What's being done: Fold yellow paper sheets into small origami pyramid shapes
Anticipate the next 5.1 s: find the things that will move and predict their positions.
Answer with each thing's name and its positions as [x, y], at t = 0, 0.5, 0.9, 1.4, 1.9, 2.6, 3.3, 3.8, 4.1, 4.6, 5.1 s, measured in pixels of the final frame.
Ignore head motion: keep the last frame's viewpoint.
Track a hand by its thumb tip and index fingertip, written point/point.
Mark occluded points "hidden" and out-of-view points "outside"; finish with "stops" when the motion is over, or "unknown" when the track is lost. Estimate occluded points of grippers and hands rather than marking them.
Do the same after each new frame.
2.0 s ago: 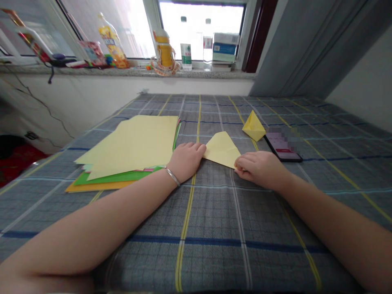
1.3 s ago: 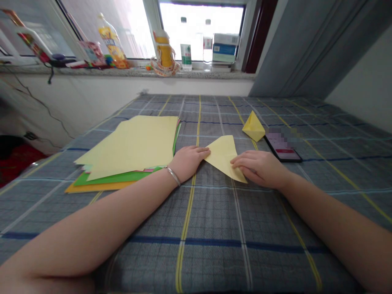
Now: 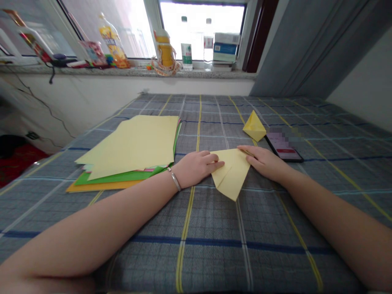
left hand: [214, 169]/[224, 163] [213, 166]/[223, 162] [209, 158]/[219, 164] [221, 179]/[225, 165] [227, 192]/[227, 165] [231, 189]/[231, 175] [223, 177]/[223, 178] [218, 170]/[212, 170] [218, 169]/[215, 166] [216, 168]/[213, 163] [211, 161]/[208, 160]
right hand: [247, 157]/[236, 148] [241, 161]/[237, 152] [243, 158]/[242, 158] [242, 159]/[239, 159] [236, 189]/[230, 173] [239, 184]/[234, 180] [241, 177]/[239, 177] [241, 167]/[246, 170] [239, 166]/[244, 169] [238, 164]/[240, 165] [238, 159]/[238, 160]

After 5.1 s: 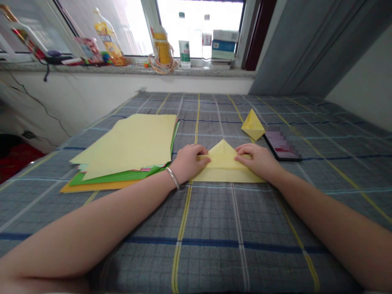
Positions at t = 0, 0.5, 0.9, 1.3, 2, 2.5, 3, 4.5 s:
left hand: [209, 160]/[206, 159] [208, 160]/[205, 158] [211, 159]/[216, 155] [221, 179]/[231, 165] [222, 181]/[232, 165] [222, 175]/[231, 154] [219, 170]/[227, 154] [211, 158]/[216, 156]
right hand: [236, 158]/[237, 160] [235, 159]/[236, 160] [235, 159]/[236, 160] [236, 158]/[236, 158] [252, 166]/[248, 157] [257, 170]/[254, 164] [261, 171]/[265, 173] [231, 159]/[234, 160]

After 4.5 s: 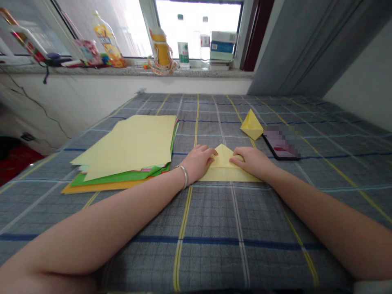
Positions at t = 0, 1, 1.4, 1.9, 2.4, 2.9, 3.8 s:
left hand: [211, 158]/[216, 156] [220, 175]/[226, 163] [221, 179]/[230, 165] [221, 179]/[228, 161] [219, 180]/[226, 170] stops
right hand: [231, 159]/[234, 160] [236, 157]/[239, 158] [246, 153]/[246, 152] [232, 167]/[227, 169] [232, 168]/[231, 170] [244, 168]/[247, 173] [265, 166]/[270, 171]

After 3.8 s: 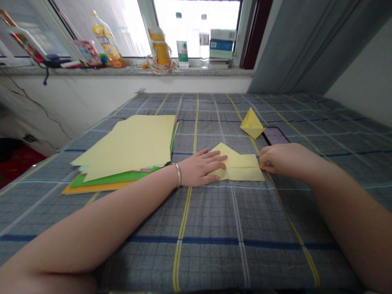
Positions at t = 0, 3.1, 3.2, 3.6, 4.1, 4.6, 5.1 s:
partly folded pale yellow paper sheet: [225, 164] [224, 163] [225, 165] [227, 166] [230, 145] [227, 144] [225, 148]
left hand: [219, 178]/[224, 171] [200, 163]/[196, 163] [211, 168]/[211, 162] [220, 179]/[228, 167] [221, 175]/[230, 154] [224, 174]/[232, 162] [219, 169]/[219, 167]
right hand: [266, 165]/[271, 170] [251, 151]/[245, 152] [240, 155]/[237, 153] [237, 158]/[240, 158] [245, 141]/[246, 142] [233, 154]/[228, 146] [235, 149]/[228, 152]

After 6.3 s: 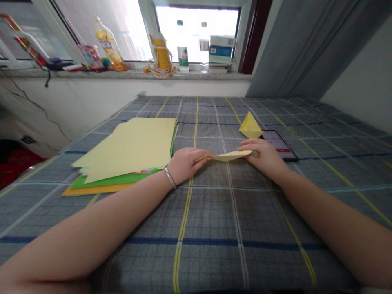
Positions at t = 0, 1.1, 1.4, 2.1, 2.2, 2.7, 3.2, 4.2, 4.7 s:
partly folded pale yellow paper sheet: [228, 156] [222, 164] [222, 165] [222, 165] [222, 165] [221, 161] stops
left hand: [210, 159]/[212, 157] [199, 159]/[203, 157] [199, 160]/[203, 158] [216, 186]/[223, 165] [216, 187]/[223, 165] [217, 177]/[219, 168] [210, 163]/[204, 167] [204, 162]/[200, 161] [202, 161]/[198, 161]
right hand: [242, 154]/[238, 152] [244, 156]/[243, 156] [242, 160]/[243, 158] [231, 183]/[223, 167] [232, 183]/[224, 168] [233, 171]/[230, 172] [238, 162]/[239, 164] [235, 157]/[238, 159] [236, 158]/[240, 159]

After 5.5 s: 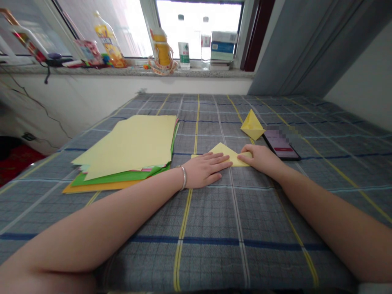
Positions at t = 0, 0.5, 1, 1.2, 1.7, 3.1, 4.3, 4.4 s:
right hand: [240, 156]/[243, 157] [246, 158]/[247, 156] [249, 163]/[252, 160] [250, 164]/[256, 161] [251, 166]/[259, 166] [235, 166]/[232, 168] unknown

